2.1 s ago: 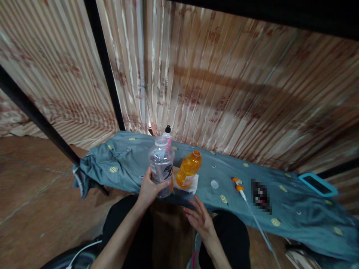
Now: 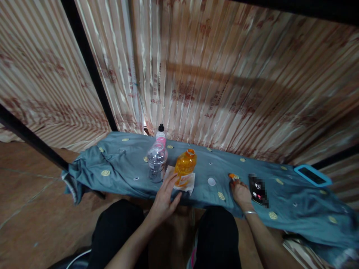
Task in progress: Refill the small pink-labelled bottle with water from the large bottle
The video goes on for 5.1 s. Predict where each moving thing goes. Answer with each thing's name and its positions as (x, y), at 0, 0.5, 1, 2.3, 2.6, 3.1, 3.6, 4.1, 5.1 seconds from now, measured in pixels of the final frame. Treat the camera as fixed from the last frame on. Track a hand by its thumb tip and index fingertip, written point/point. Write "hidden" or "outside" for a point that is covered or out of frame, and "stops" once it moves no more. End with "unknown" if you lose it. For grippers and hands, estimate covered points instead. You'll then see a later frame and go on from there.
orange pump dispenser with tube: (236, 180) (271, 220) (305, 236) (192, 138) (188, 142) (188, 143) (189, 144) (190, 146) (191, 147)
left hand: (179, 192)/(180, 177) (189, 173)/(175, 152) (191, 172)/(183, 157) stops
right hand: (231, 184)/(234, 182) (264, 219)/(269, 222) (305, 228)/(300, 224) (193, 151)/(192, 143) (190, 154)/(188, 147) (190, 155)/(187, 149) (188, 154)/(191, 149) (189, 155)/(191, 152) (186, 155)/(191, 151)

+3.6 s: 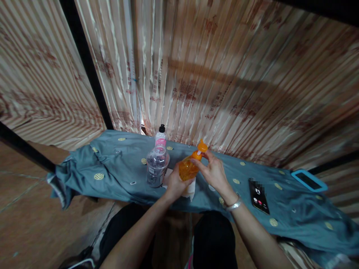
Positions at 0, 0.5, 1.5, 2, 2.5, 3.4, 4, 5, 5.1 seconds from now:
white paper tissue: (186, 187) (186, 187) (186, 187) (186, 187) (186, 187) (186, 187) (183, 188) (200, 158) (203, 160)
right hand: (192, 158)/(195, 153) (194, 160)/(195, 157) (191, 160)/(195, 155) (191, 160)/(196, 153) (191, 159)/(196, 153) (193, 160)/(196, 152) (187, 181)/(189, 181) (186, 156)/(189, 156) (189, 159)/(190, 158)

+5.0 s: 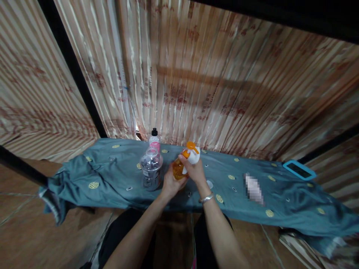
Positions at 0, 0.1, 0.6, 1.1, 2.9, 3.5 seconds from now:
orange pump dispenser with tube: (188, 149) (191, 152) (195, 152) (196, 150) (193, 155) (190, 150)
white paper tissue: (192, 158) (195, 159) (193, 167) (187, 164) (197, 174) (194, 171)
left hand: (188, 177)/(180, 164) (188, 178)/(181, 164) (191, 178)/(183, 164) (189, 175)/(183, 165) (191, 180)/(183, 164) (188, 184)/(181, 164)
right hand: (179, 157)/(182, 156) (181, 159)/(183, 158) (189, 168)/(189, 158) (191, 162)/(193, 155) (193, 156)/(189, 159) (194, 168)/(189, 163)

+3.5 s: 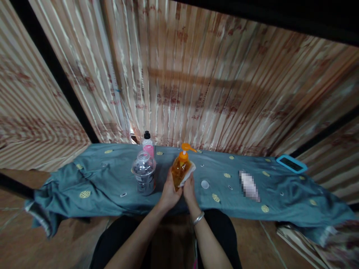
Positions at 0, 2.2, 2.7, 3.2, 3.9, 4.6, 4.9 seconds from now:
orange soap bottle: (179, 171) (184, 174) (188, 176) (186, 172) (179, 173) (180, 172) (181, 177)
orange pump dispenser with tube: (185, 152) (192, 156) (196, 153) (197, 156) (185, 156) (187, 156) (190, 161)
white paper tissue: (188, 173) (192, 186) (189, 204) (179, 229) (198, 166) (184, 164) (179, 163)
left hand: (184, 186)/(176, 166) (189, 185)/(180, 169) (192, 187)/(183, 170) (191, 184)/(181, 169) (185, 182)/(176, 168) (185, 184)/(176, 169) (186, 189)/(176, 172)
right hand: (189, 169)/(184, 165) (196, 177)/(189, 174) (192, 177)/(182, 181) (179, 212)/(179, 214) (197, 163)/(197, 163) (188, 156)/(188, 158) (189, 159)/(189, 160)

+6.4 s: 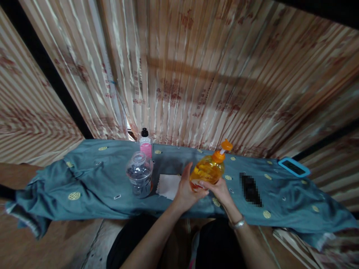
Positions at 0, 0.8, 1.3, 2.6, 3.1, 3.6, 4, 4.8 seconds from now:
orange soap bottle: (206, 172) (211, 153) stops
orange pump dispenser with tube: (223, 151) (224, 135) stops
small pink-labelled bottle: (146, 148) (146, 148) (146, 148) (146, 148) (151, 147) (171, 187) (178, 179) (177, 181)
black bottle cap: (145, 132) (145, 132) (145, 132) (145, 132) (154, 130) (179, 165) (181, 166) (180, 170)
left hand: (207, 192)/(194, 164) (180, 197)/(181, 182) (171, 196)/(172, 190) (129, 183)/(116, 170) (124, 180)/(110, 170) (174, 196)/(165, 172) (183, 181)/(175, 165) (183, 181)/(177, 169)
right hand: (200, 180)/(201, 173) (207, 155)/(207, 153) (209, 159)/(208, 157) (154, 152)/(162, 140) (155, 141)/(157, 143) unknown

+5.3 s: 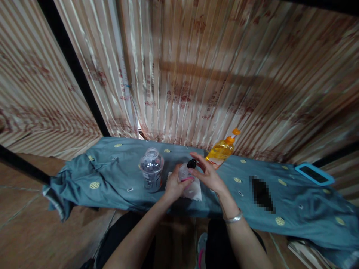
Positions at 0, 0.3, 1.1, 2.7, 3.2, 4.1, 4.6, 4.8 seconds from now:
large clear water bottle: (152, 170) (152, 170) (152, 170) (152, 170) (152, 170) (152, 170) (150, 169) (145, 178)
small pink-labelled bottle: (187, 175) (188, 176) (189, 176) hidden (186, 176) (184, 190) stops
black bottle cap: (192, 164) (193, 163) (195, 165) (209, 175) (206, 184) (205, 188) stops
right hand: (188, 169)/(189, 158) (189, 168)/(190, 162) (189, 169)/(193, 162) (205, 170)/(208, 172) (201, 184)/(203, 181) (188, 262)/(188, 246) (174, 264)/(171, 253) (174, 265)/(170, 253)

